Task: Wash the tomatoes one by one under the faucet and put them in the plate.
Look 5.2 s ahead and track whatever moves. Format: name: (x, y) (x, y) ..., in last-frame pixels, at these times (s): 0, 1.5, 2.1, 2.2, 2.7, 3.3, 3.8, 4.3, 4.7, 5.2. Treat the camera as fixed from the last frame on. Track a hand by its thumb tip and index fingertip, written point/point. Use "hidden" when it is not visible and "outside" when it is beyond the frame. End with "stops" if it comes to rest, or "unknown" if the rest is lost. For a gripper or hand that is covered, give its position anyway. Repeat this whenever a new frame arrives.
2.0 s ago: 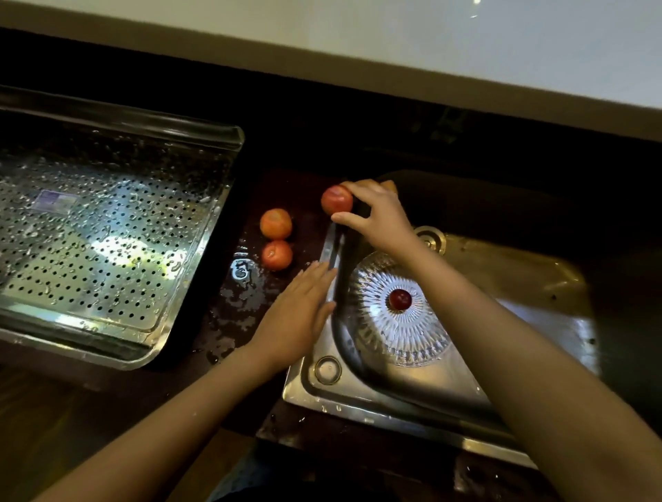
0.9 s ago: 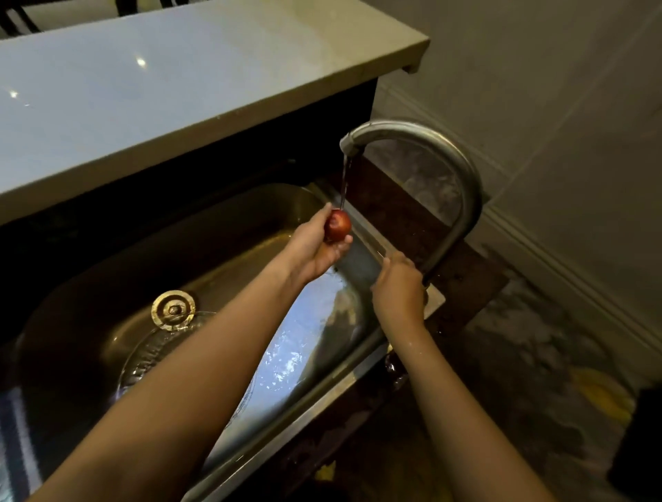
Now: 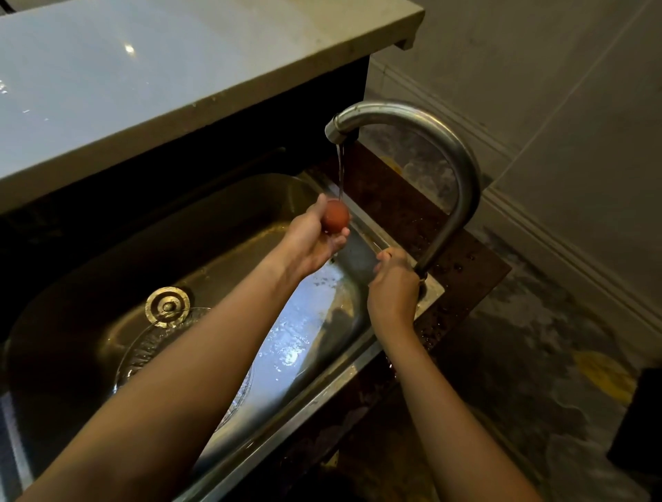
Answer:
red tomato: (334, 215) (337, 184) hidden hidden hidden (342, 191) (336, 191) (284, 258) (259, 280) (199, 348)
left hand: (323, 198)/(339, 206) (326, 163)/(347, 189) (333, 168)/(353, 185) (324, 167)/(344, 193) (345, 166)/(341, 167) (345, 186)/(354, 186) (327, 177)/(337, 173) (280, 233)/(284, 253) (208, 272)/(215, 268) outside/(56, 488)
right hand: (385, 262)/(381, 253) (336, 179)/(331, 168) (343, 168)/(329, 170) (336, 174)/(323, 175) (349, 169)/(327, 195) (342, 178)/(327, 185) (339, 179)/(322, 185) (273, 259)/(269, 236) (242, 298)/(248, 269) (201, 363)/(187, 342)

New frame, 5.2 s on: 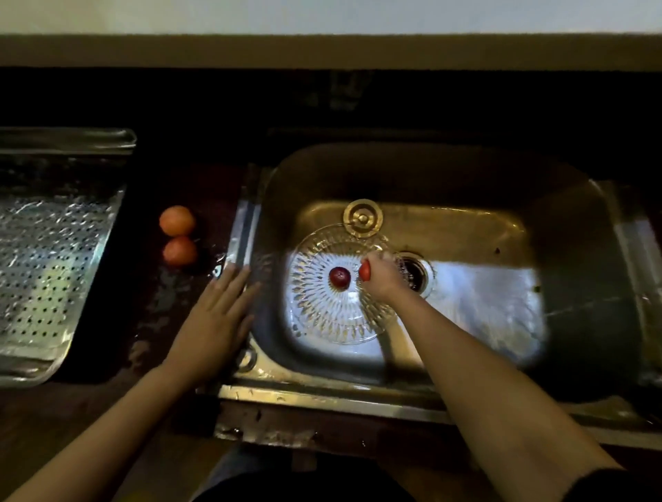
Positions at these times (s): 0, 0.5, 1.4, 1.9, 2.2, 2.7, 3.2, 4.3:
red tomato: (367, 270) (363, 270) (372, 264) (378, 261) (378, 261) (378, 261) hidden hidden
orange-red tomato: (177, 220) (177, 220) (176, 219) (305, 198) (480, 245) outside outside hidden
left hand: (259, 312)/(251, 293) (251, 314)/(252, 285) (232, 324)/(241, 283) (263, 240)/(278, 235) (472, 213)/(487, 235) outside outside outside
right hand: (366, 284)/(364, 259) (352, 277)/(361, 248) (186, 232)/(178, 198) (307, 224)/(312, 176) (464, 269)/(490, 226) outside outside outside

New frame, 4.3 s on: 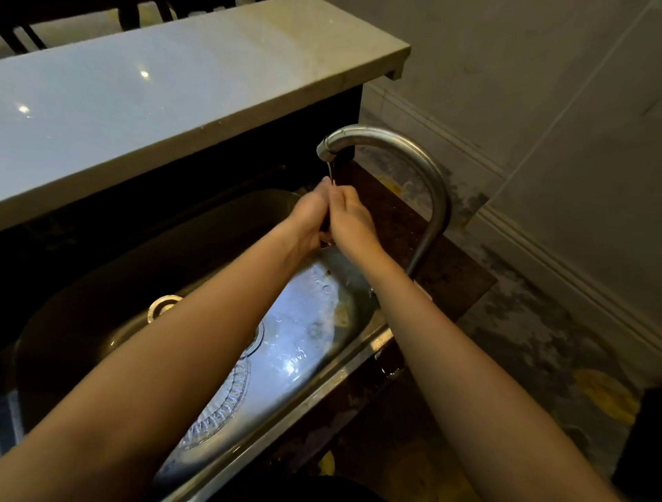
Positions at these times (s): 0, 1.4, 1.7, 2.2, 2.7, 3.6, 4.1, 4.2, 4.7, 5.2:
orange-red tomato: hidden (330, 205) (324, 204) (320, 225) (314, 255) (187, 355) (210, 379) (210, 387) stops
left hand: (330, 179)/(350, 196) (314, 178)/(329, 209) (307, 179)/(329, 209) (315, 198)/(322, 229) (305, 242)/(309, 239) (36, 491)/(19, 456) outside/(13, 488) outside/(13, 492) outside outside
right hand: (334, 185)/(324, 196) (340, 182)/(329, 199) (334, 179)/(321, 189) (310, 237)/(315, 205) (304, 273)/(309, 236) (176, 374)/(183, 348) (199, 399)/(201, 370) (184, 392)/(185, 357) outside outside

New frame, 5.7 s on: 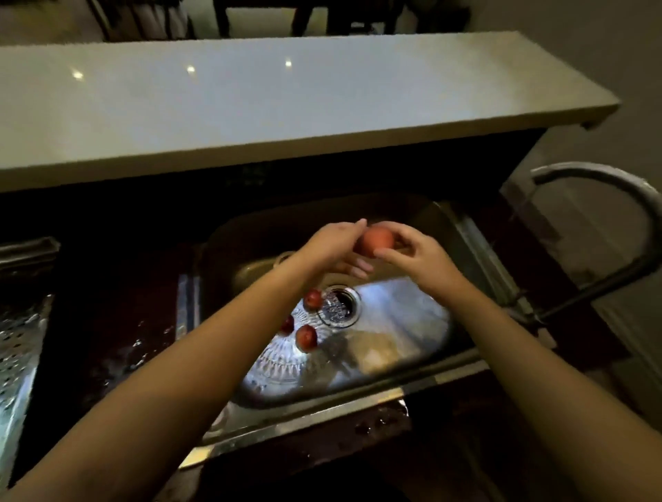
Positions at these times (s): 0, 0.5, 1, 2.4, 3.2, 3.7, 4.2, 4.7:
small orange-red tomato: (376, 241) (508, 244) (505, 229) (497, 221) hidden hidden (507, 218) (505, 213)
left hand: (366, 222)/(373, 233) (507, 233)/(517, 242) (508, 213)/(511, 229) (500, 200)/(518, 216) (520, 204)/(519, 202) (517, 191)/(506, 214) (511, 206)/(511, 201) (533, 209)/(512, 216)
right hand: (373, 253)/(371, 226) (503, 247)/(503, 229) (502, 234)/(503, 217) (506, 203)/(489, 205) (515, 200)/(486, 232) (531, 196)/(509, 204) (527, 206)/(501, 208) (529, 216)/(509, 213)

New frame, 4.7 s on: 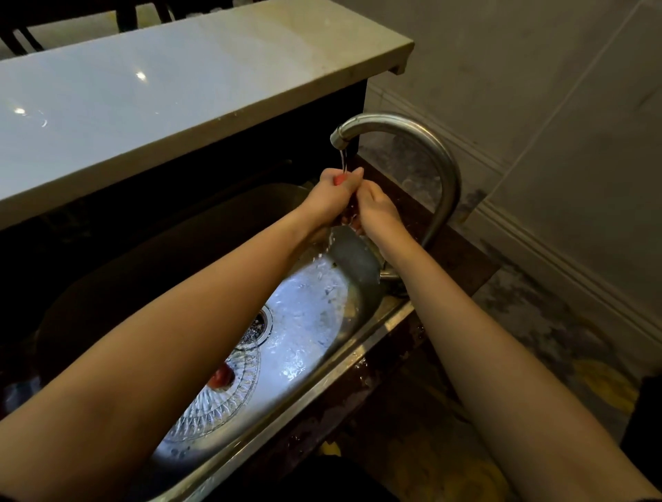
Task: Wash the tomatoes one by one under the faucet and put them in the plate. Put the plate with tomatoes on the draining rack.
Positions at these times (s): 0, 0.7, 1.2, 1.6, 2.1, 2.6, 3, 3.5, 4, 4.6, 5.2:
red tomato: hidden hidden hidden hidden hidden (215, 332) (215, 332) (215, 332) (225, 329) (194, 317) (185, 314)
orange-red tomato: (219, 377) (219, 377) (219, 377) (219, 377) (219, 377) (219, 377) (219, 377) (219, 377) (213, 370) (205, 361) (195, 364)
small orange-red tomato: (342, 182) (349, 190) (344, 199) (343, 204) (342, 209) (267, 230) (175, 321) (184, 343) (201, 338) hidden hidden
dark red tomato: hidden hidden hidden hidden hidden (187, 372) (187, 372) hidden hidden hidden (161, 338)
clear glass plate: (193, 377) (193, 377) (193, 377) (193, 377) (193, 377) (193, 377) (193, 377) (197, 374) (195, 370) (179, 365) (164, 371)
left hand: (359, 171)/(352, 182) (368, 180)/(357, 186) (366, 201)/(346, 190) (360, 198)/(343, 198) (358, 212)/(342, 200) (287, 225)/(275, 224) (190, 319)/(179, 313) (198, 341)/(192, 329) (232, 341)/(218, 318) (184, 316)/(181, 308) (169, 321)/(167, 311)
right hand: (360, 180)/(347, 181) (363, 204)/(353, 209) (377, 255)/(380, 245) (390, 257)/(383, 253) (390, 263)/(380, 255) (314, 263)/(309, 253) (243, 324)/(253, 325) (247, 334)/(254, 334) (234, 314)/(237, 331) (209, 294)/(221, 314) (188, 284)/(213, 302)

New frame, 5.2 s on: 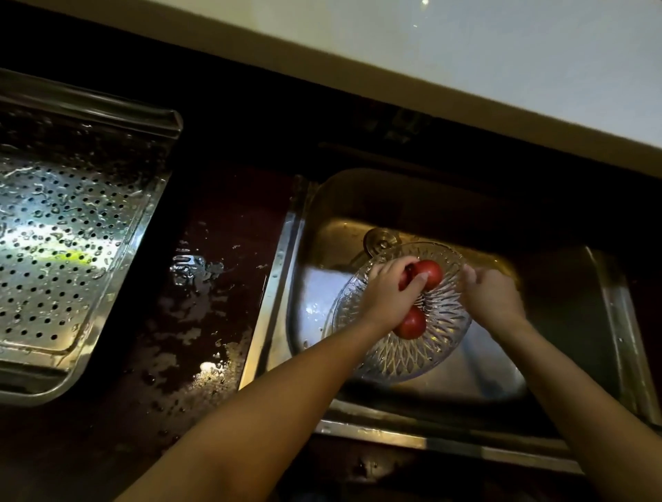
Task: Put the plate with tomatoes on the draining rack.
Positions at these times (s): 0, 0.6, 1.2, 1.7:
red tomato: (426, 274) (434, 244) (215, 154) (7, 183)
orange-red tomato: (409, 322) (409, 298) (181, 231) outside
dark red tomato: (404, 278) (411, 246) (174, 155) outside
clear glass plate: (399, 312) (401, 282) (176, 210) outside
left hand: (425, 274)/(418, 259) (430, 242)/(425, 225) (203, 147)/(202, 120) outside
right hand: (465, 261)/(461, 289) (485, 239)/(469, 266) (283, 158)/(264, 198) (74, 174)/(54, 217)

